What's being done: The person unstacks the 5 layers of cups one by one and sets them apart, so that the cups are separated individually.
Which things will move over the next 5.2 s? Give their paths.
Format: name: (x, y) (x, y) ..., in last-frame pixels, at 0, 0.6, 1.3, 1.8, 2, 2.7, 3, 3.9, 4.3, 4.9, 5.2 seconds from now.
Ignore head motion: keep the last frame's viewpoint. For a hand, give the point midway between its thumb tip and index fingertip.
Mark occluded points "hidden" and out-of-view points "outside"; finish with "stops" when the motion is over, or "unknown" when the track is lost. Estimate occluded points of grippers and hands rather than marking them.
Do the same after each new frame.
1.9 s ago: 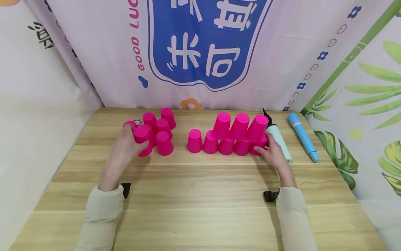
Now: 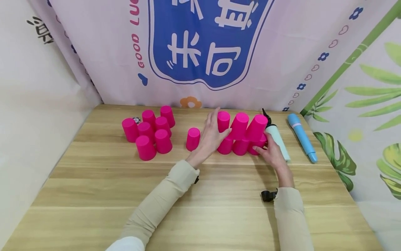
pink plastic cup: (223, 123) (214, 119) (179, 113) (149, 116) (141, 116) (124, 131) (128, 139) (127, 143) stops
left hand: (219, 118) (209, 115) (175, 110) (145, 112) (136, 112) (116, 128) (120, 135) unknown

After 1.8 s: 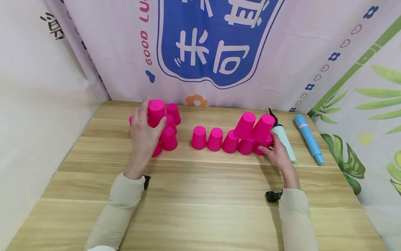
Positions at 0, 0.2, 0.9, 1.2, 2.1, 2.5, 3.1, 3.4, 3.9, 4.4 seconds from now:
pink plastic cup: (157, 113) (148, 113) (131, 128) (135, 136) (134, 140) stops
pink plastic cup: (245, 125) (245, 125) (245, 125) (245, 125) (245, 125) (245, 125) (247, 124) (248, 124) (220, 122) (184, 126)
left hand: (153, 109) (144, 109) (124, 124) (128, 131) unknown

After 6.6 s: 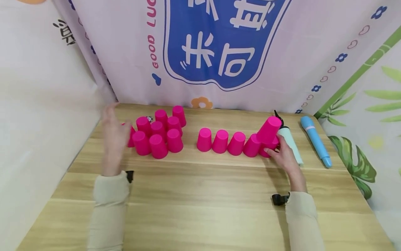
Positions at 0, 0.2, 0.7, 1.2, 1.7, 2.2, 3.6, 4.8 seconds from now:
pink plastic cup: (269, 129) (269, 129) (269, 129) (272, 128) (262, 125) (240, 125) (184, 148) (187, 159)

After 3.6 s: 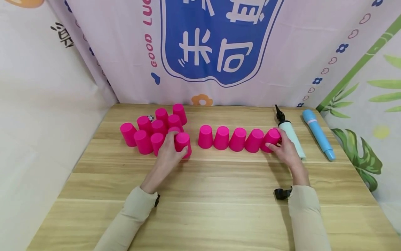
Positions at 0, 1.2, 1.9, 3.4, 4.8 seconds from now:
pink plastic cup: (183, 145) (186, 155) stops
pink plastic cup: (206, 137) (206, 137) (207, 137) (193, 123) (193, 117)
left hand: (178, 140) (201, 127) (203, 132) (188, 113) (221, 133)

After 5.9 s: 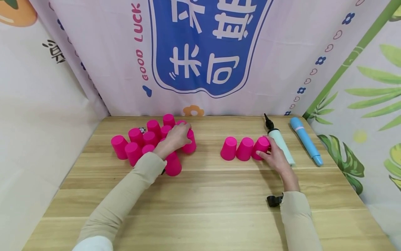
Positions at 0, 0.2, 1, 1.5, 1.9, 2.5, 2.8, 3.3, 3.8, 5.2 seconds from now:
pink plastic cup: (189, 142) (187, 143) (184, 146) (183, 142) (182, 139) stops
pink plastic cup: (229, 149) (229, 149) (229, 149) (229, 149) (229, 149) (225, 147) (213, 148) (194, 155) (189, 155) (183, 156)
left hand: (185, 135) (183, 136) (179, 136) (202, 131) (226, 139) (220, 140) (208, 143) (190, 149) (185, 149) (237, 144)

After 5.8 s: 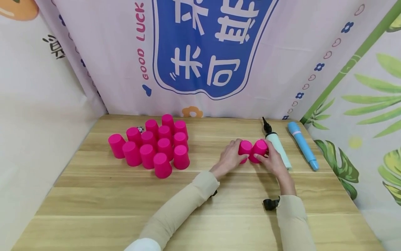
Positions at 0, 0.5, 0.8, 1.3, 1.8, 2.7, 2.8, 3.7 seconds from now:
pink plastic cup: (244, 151) (229, 162) (209, 165) (172, 181) (141, 173) stops
pink plastic cup: (258, 151) (258, 151) (258, 151) (258, 151) (258, 151) (256, 150) (253, 146) (183, 168)
left hand: (240, 148) (225, 160) (204, 164) (169, 177) (137, 170) stops
right hand: (253, 147) (253, 146) (254, 146) (254, 145) (253, 145) (252, 144) (249, 142) (177, 166)

